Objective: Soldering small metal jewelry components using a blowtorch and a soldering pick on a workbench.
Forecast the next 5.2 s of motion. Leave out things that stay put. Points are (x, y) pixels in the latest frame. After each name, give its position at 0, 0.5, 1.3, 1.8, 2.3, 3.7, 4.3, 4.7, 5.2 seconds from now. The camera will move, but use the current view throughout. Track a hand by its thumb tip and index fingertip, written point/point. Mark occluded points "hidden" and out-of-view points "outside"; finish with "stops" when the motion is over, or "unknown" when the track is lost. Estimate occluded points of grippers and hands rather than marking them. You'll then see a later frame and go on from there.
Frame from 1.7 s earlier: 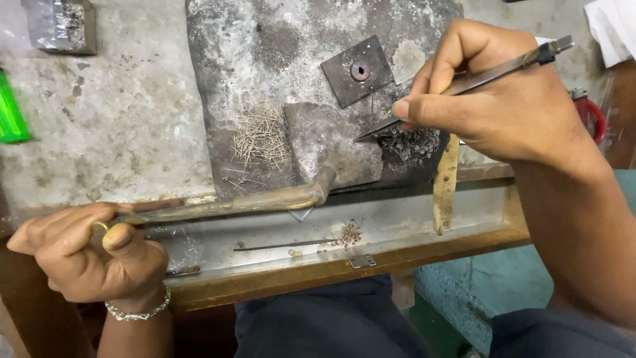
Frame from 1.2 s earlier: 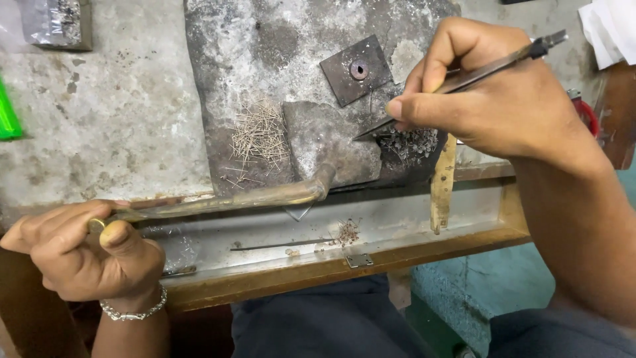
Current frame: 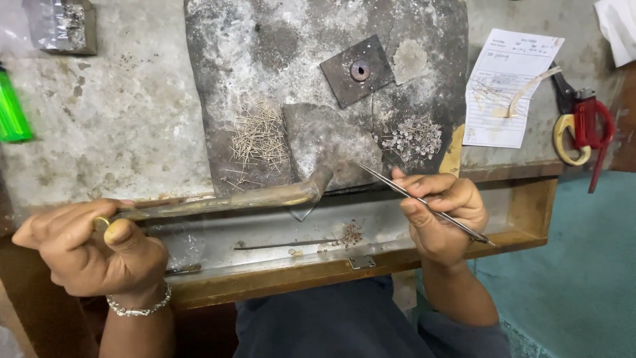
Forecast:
steel tweezers: (425, 204) (415, 210) stops
left hand: (115, 228)/(104, 217) (131, 222)/(125, 213) (132, 224)/(126, 212) (131, 225)/(128, 218) (122, 229)/(113, 219) (133, 224)/(133, 212) stops
right hand: (407, 205)/(434, 207) (403, 214)/(427, 216) (401, 218)/(424, 221) stops

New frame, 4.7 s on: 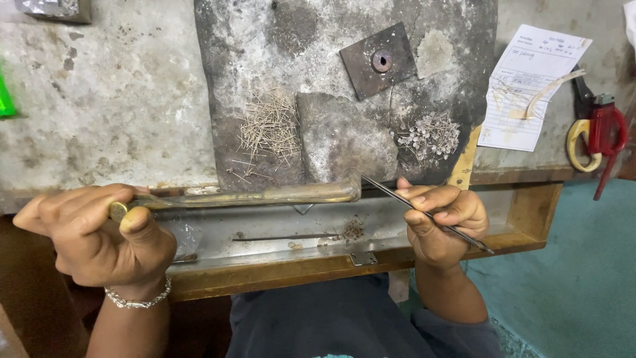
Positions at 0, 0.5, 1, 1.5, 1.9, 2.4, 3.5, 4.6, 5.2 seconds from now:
brass blowtorch: (242, 199) (242, 199) (240, 199) (225, 197) (225, 196) (219, 193) (166, 165) (200, 183) (230, 189)
steel tweezers: (428, 215) (428, 214) (428, 215) (425, 212) (421, 213) (423, 221) (335, 231) (454, 199) (458, 183)
left hand: (138, 213)/(134, 197) (137, 214)/(135, 200) (134, 216)/(135, 211) (105, 220)/(92, 207) (105, 223)/(88, 208) (94, 221)/(84, 207) (26, 229)/(31, 212) (65, 228)/(58, 211) (114, 215)/(100, 204)
right hand: (412, 216)/(437, 218) (412, 217)/(437, 219) (411, 216)/(438, 219) (411, 216)/(438, 220) (408, 221)/(435, 221) (410, 226)/(440, 228) (303, 210)/(332, 231) (442, 190)/(474, 206) (450, 176)/(477, 179)

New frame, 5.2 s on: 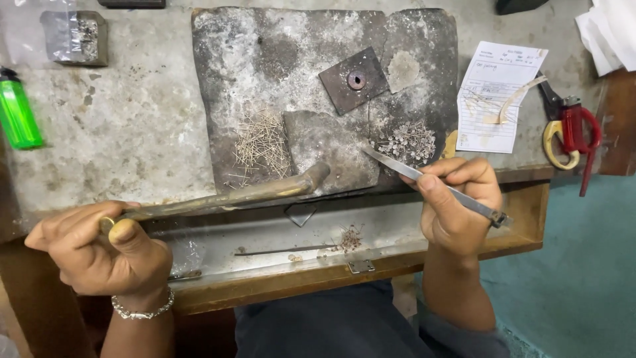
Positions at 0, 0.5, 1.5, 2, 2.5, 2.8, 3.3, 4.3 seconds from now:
brass blowtorch: (225, 201) (224, 199) (243, 208) (235, 208) stops
steel tweezers: (434, 185) (438, 184) (409, 200) stops
left hand: (121, 226)/(109, 218) (121, 224)/(109, 218) (146, 224)/(146, 214) (138, 228)/(125, 216) (138, 228)/(136, 221) (138, 228)/(140, 226) (136, 228)/(134, 219) (136, 229)/(130, 215)
right hand: (426, 178)/(452, 180) (426, 180)/(455, 183) (404, 203)/(428, 207) stops

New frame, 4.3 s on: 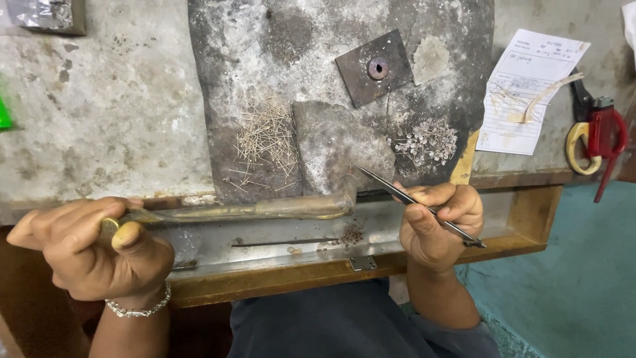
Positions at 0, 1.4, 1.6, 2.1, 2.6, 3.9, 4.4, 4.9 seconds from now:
brass blowtorch: (237, 212) (233, 214) (225, 209) (212, 202) (207, 195) (192, 195) (197, 202) (207, 205)
steel tweezers: (421, 207) (420, 207) (420, 207) (419, 207) (407, 265) (384, 253) (461, 228) (469, 210)
left hand: (126, 232)/(119, 212) (122, 234)/(107, 219) (103, 233)/(102, 214) (89, 233)/(79, 216) (84, 232)/(76, 216) (57, 239)/(57, 221) (68, 238)/(66, 223) (87, 237)/(73, 222)
right hand: (414, 210)/(441, 213) (415, 210)/(441, 214) (414, 211)/(441, 215) (414, 211)/(442, 215) (385, 258)/(408, 271) (358, 249)/(394, 258) (454, 227)/(485, 241) (466, 202)/(496, 214)

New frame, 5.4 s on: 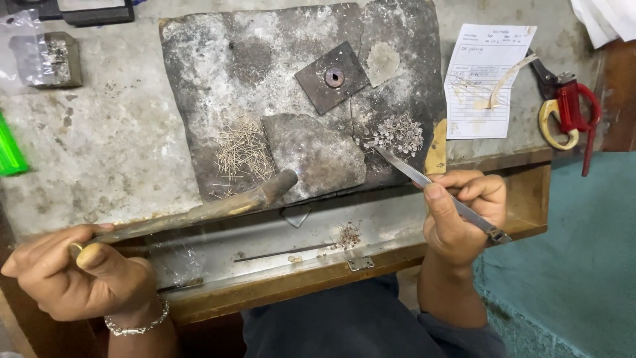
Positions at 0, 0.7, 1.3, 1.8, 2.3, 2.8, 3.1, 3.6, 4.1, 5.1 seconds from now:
brass blowtorch: (194, 216) (204, 218) (215, 217) (217, 217) (207, 214) (188, 218) (174, 217) (172, 218) (215, 219) (209, 219)
steel tweezers: (442, 194) (398, 212) (391, 211) (393, 212) (392, 212) (419, 182) (427, 151) (434, 102) (409, 201) (401, 203)
left hand: (87, 249)/(84, 241) (101, 251)/(91, 241) (112, 246)/(105, 237) (112, 245)/(104, 235) (100, 250)/(91, 240) (71, 261)/(75, 250) (49, 265)/(71, 254) (48, 268)/(57, 254) (111, 249)/(110, 238) (98, 252)/(92, 243)
right hand: (435, 186)/(466, 194) (396, 209)/(428, 217) (381, 216)/(417, 218) (381, 217)/(416, 220) (383, 218)/(417, 222) (411, 172)/(434, 179) (411, 140)/(437, 147) (390, 111)/(424, 103) (402, 207)/(423, 203) (395, 212)/(415, 209)

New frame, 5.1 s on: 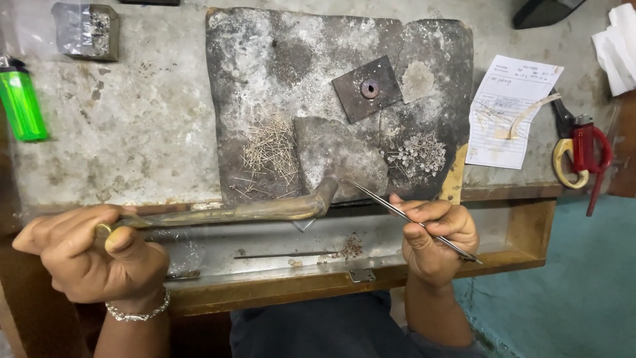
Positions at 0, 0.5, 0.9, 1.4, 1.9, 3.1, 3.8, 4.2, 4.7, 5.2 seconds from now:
brass blowtorch: (227, 215) (233, 217) (233, 217) (231, 218) (229, 217) (232, 218) (222, 218) (207, 209) (209, 209) (218, 209)
steel tweezers: (415, 222) (413, 221) (412, 224) (409, 225) (408, 226) (409, 225) (408, 228) (408, 230) (404, 229) (431, 235)
left hand: (116, 235)/(106, 225) (131, 231)/(130, 226) (130, 231)/(135, 228) (128, 235)/(127, 226) (124, 233)/(118, 226) (131, 229)/(132, 224) (113, 235)/(101, 224) (92, 234)/(85, 222) (99, 234)/(88, 222) (114, 231)/(100, 222)
right hand: (408, 230)/(430, 229) (406, 231)/(427, 230) (406, 232)/(426, 232) (405, 235)/(425, 236) (402, 237)/(422, 236) (405, 237)/(424, 235) (403, 240)/(423, 238) (404, 243)/(422, 239) (399, 246)/(422, 241) (412, 235)/(441, 244)

